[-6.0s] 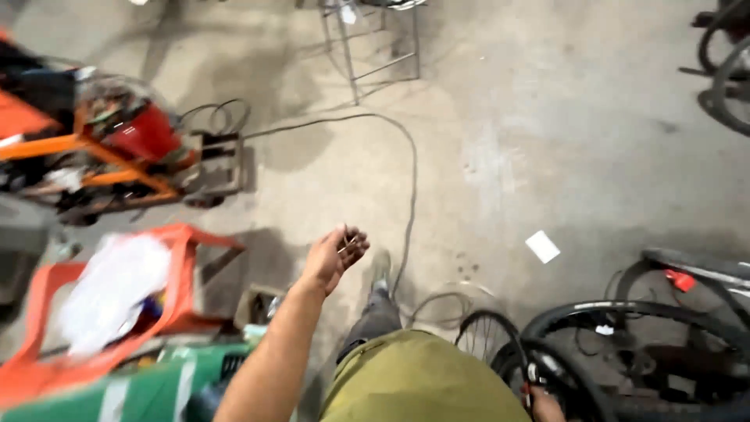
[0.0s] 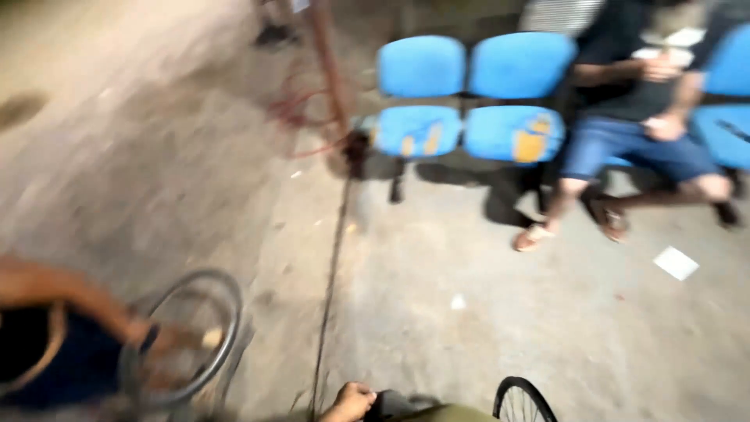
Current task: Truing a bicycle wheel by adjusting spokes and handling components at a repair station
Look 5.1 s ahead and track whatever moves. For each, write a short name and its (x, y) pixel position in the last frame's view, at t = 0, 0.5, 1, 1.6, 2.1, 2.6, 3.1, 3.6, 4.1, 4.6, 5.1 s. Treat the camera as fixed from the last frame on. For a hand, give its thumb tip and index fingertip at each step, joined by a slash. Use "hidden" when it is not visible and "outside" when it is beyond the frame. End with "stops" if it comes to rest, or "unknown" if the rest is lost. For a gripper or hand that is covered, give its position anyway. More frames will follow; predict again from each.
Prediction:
black spoked bicycle wheel: hidden (567, 325) (690, 269) outside outside outside outside outside outside outside outside
left hand: (375, 395)/(372, 397) (397, 205)/(388, 209) (679, 118)/(665, 121) outside outside outside outside outside outside outside outside

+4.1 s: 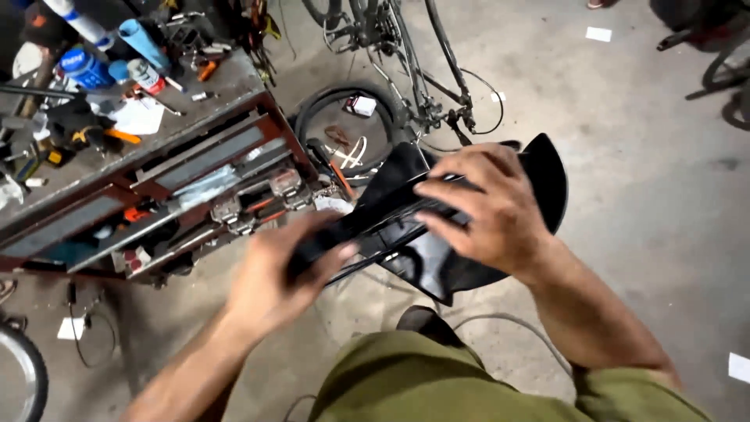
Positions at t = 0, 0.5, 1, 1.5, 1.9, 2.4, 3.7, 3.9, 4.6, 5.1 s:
black spoked bicycle wheel: (393, 223) (421, 141) (350, 127) (336, 90) (340, 91) (341, 100) (333, 100) (329, 98) (349, 115) (358, 79)
roll of black tape: (312, 253) (386, 142) (358, 71) (280, 89) (267, 143) (293, 135) (223, 168) (217, 167) (289, 148) (311, 90)
left hand: (349, 257)/(340, 219) (406, 159)/(406, 125) (366, 88)/(374, 55) (294, 102)/(308, 54) (277, 141)/(291, 134) (299, 144)/(312, 122) (239, 172)/(255, 161) (233, 166)/(251, 157) (301, 153)/(312, 132) (313, 99)/(328, 70)
right hand: (413, 213)/(420, 188) (418, 138)/(424, 143) (370, 84)/(386, 79) (381, 74)/(410, 67) (389, 61)/(416, 55) (359, 95)/(382, 65) (390, 77)/(416, 62) (395, 70)/(416, 58) (429, 71)/(453, 45) (378, 100)/(404, 88)

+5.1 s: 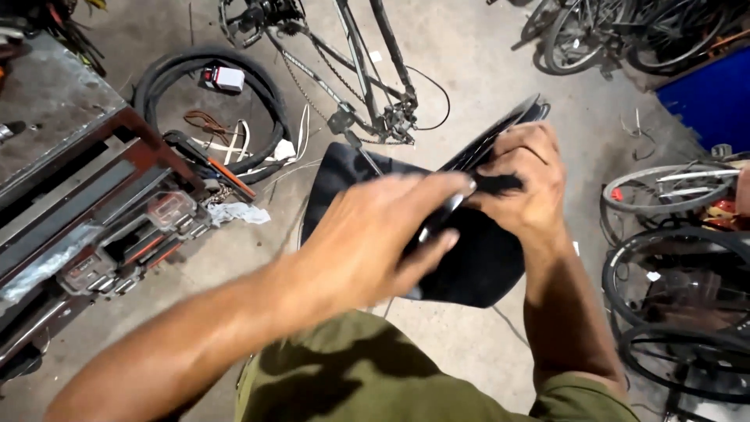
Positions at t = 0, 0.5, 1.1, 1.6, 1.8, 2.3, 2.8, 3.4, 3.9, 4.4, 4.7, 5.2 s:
black spoked bicycle wheel: (457, 182) (399, 214) (391, 209) (349, 256) (387, 224) (386, 227) (396, 240) (444, 237) (404, 220) (387, 215) (394, 216) (396, 233)
roll of black tape: (431, 223) (292, 336) (322, 291) (447, 181) (334, 242) (284, 308) (353, 238) (420, 153) (229, 358) (260, 339) (286, 325) (387, 199)
left hand: (444, 239)/(458, 197) (312, 336)/(319, 312) (338, 285)/(345, 263) (434, 198)/(456, 169) (352, 256)/(367, 223) (306, 316)/(308, 291) (375, 247)/(381, 235) (444, 174)/(446, 131) (258, 366)/(257, 327) (282, 332)/(286, 318) (307, 327)/(302, 311) (383, 214)/(380, 208)
right hand: (458, 189)/(489, 174) (466, 159)/(501, 148) (490, 131)/(524, 115) (454, 181)/(482, 176) (452, 190)/(493, 164) (468, 186)/(499, 155) (459, 190)/(474, 142) (430, 174)/(446, 148) (487, 156)/(504, 125) (478, 140)/(510, 124) (481, 131)/(516, 117) (412, 210)/(443, 169)

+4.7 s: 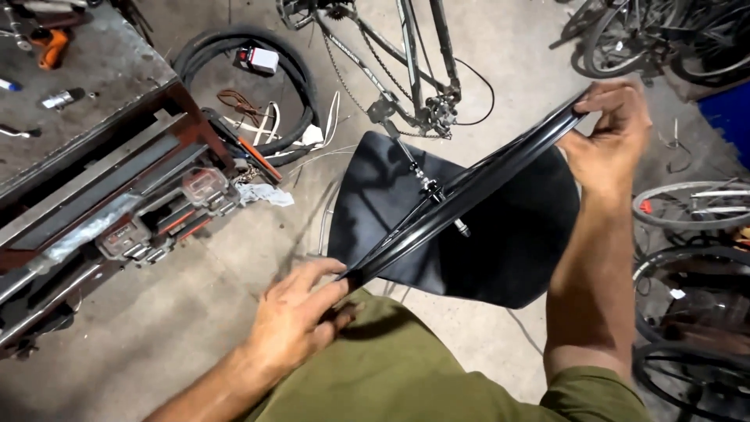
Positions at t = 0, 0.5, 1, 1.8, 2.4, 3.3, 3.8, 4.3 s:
black spoked bicycle wheel: (448, 202) (457, 217) (482, 198) (465, 210) (472, 207) (470, 238) (467, 202) (441, 199)
roll of black tape: (333, 300) (453, 182) (427, 234) (363, 305) (376, 270) (510, 176) (323, 285) (319, 286)
left hand: (353, 304)/(350, 288) (447, 197)/(445, 191) (447, 241)/(451, 192) (380, 306)/(378, 291) (401, 290)/(407, 259) (522, 194)/(520, 162) (353, 289)/(355, 253) (343, 297)/(344, 272)
right hand: (545, 121)/(585, 109) (475, 196)/(510, 157) (493, 178)/(522, 144) (530, 178)/(557, 142) (569, 156)/(594, 125) (492, 176)/(523, 165) (528, 164)/(560, 131) (515, 156)/(555, 119)

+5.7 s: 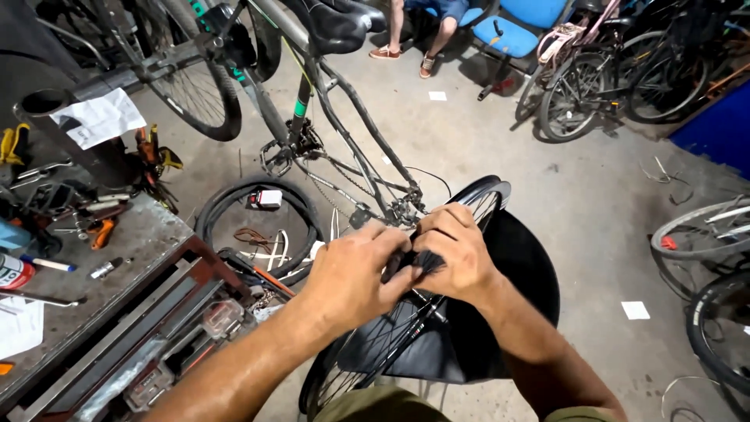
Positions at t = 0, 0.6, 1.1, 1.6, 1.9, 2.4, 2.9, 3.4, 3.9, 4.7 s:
black spoked bicycle wheel: (408, 307) (401, 297) (376, 288) (368, 297) (379, 292) (389, 295) (374, 312) (373, 322) (377, 311) (368, 300)
roll of black tape: (396, 265) (318, 334) outside (256, 416) (278, 411) (305, 403) (318, 364) (357, 296) (323, 301) (290, 403)
left hand: (411, 275)/(407, 251) (347, 343)/(343, 305) (287, 415)/(290, 390) (282, 399)/(281, 384) (301, 386)/(301, 382) (327, 401)/(316, 389) (329, 370)/(322, 365) (357, 310)/(359, 292) (339, 309)/(339, 273) (317, 404)/(292, 406)
right hand: (398, 266)/(419, 252) (402, 277)/(429, 240) (399, 269)/(424, 234) (404, 267)/(431, 234) (395, 270)/(422, 235) (399, 272)/(426, 237) (437, 237)/(453, 210) (353, 296)/(372, 279) (354, 300)/(371, 270) (355, 308)/(383, 270)

